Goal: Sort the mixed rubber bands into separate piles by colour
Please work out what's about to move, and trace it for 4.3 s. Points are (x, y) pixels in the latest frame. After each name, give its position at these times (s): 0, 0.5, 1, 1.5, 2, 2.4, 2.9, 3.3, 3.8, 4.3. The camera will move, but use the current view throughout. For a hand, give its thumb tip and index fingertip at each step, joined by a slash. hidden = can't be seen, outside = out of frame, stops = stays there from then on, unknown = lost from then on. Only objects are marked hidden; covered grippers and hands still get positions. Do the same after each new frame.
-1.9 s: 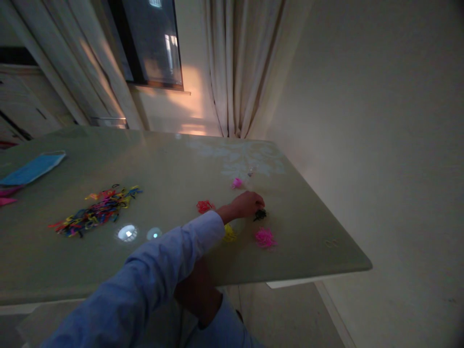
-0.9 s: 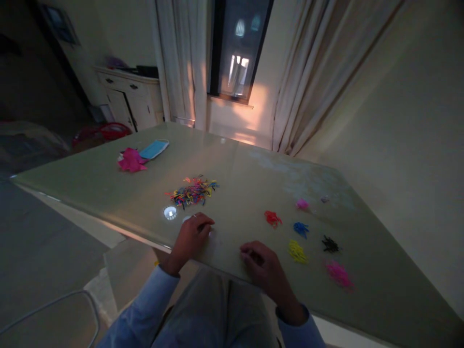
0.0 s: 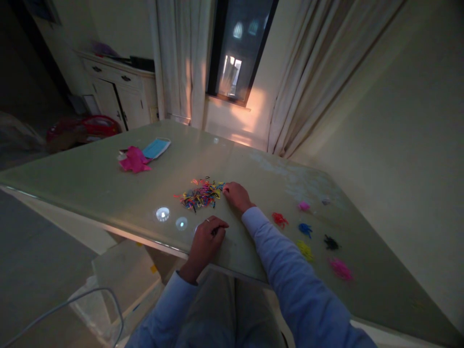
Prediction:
black rubber band: hidden (231, 195) (284, 217) (341, 237) (336, 244) hidden hidden hidden hidden hidden
black rubber band: hidden hidden hidden hidden hidden hidden hidden hidden (190, 207) (228, 211)
left hand: (220, 228)/(228, 229) (219, 228)/(227, 228) (220, 226)/(225, 226) (220, 226)/(221, 224) (223, 227)/(223, 226) (224, 227)/(224, 226) (215, 221)/(218, 217) (196, 215)/(190, 214) (190, 209)/(189, 210) (230, 212)/(223, 219)
right hand: (225, 189)/(223, 193) (233, 195)/(232, 200) (287, 220)/(285, 228) (343, 240)/(343, 244) (341, 245)/(338, 248) (323, 247)/(318, 247) (267, 243)/(262, 244) stops

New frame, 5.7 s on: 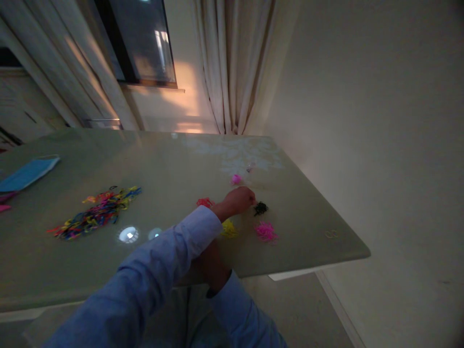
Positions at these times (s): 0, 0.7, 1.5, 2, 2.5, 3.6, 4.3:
black rubber band: hidden (113, 220) (113, 220) (115, 220) (111, 218) (184, 205) (266, 206)
left hand: (252, 202)/(253, 205) (133, 240)/(144, 243) (101, 249)/(115, 248) (101, 248)/(115, 247) (101, 247)/(116, 245) (101, 246)/(118, 242) (110, 246)/(122, 243)
right hand: (181, 241)/(175, 232) (176, 245)/(173, 247) (120, 219)/(116, 216) (119, 216)/(120, 218) (117, 215)/(121, 218) (186, 211)/(194, 218) (271, 205)/(269, 208)

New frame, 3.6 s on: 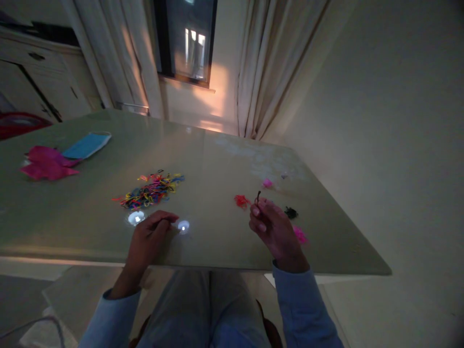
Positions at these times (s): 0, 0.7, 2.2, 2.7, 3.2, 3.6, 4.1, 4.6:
black rubber band: (258, 197) (297, 212) hidden hidden hidden hidden hidden hidden
left hand: (169, 220)/(177, 220) (172, 222)/(175, 221) (167, 190)/(169, 191) (171, 187)/(168, 194) unknown
right hand: (259, 202)/(260, 210) (302, 212)/(299, 214) (216, 230)/(213, 234) stops

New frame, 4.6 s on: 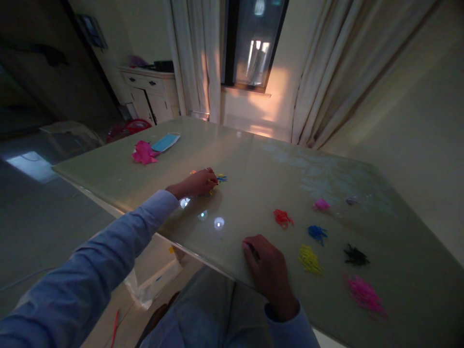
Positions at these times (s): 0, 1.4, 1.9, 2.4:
black rubber band: (218, 181) (365, 254) (358, 252) hidden
left hand: (216, 184)/(215, 187) (362, 250)/(365, 251) (355, 246)/(358, 248) (323, 236)/(319, 234)

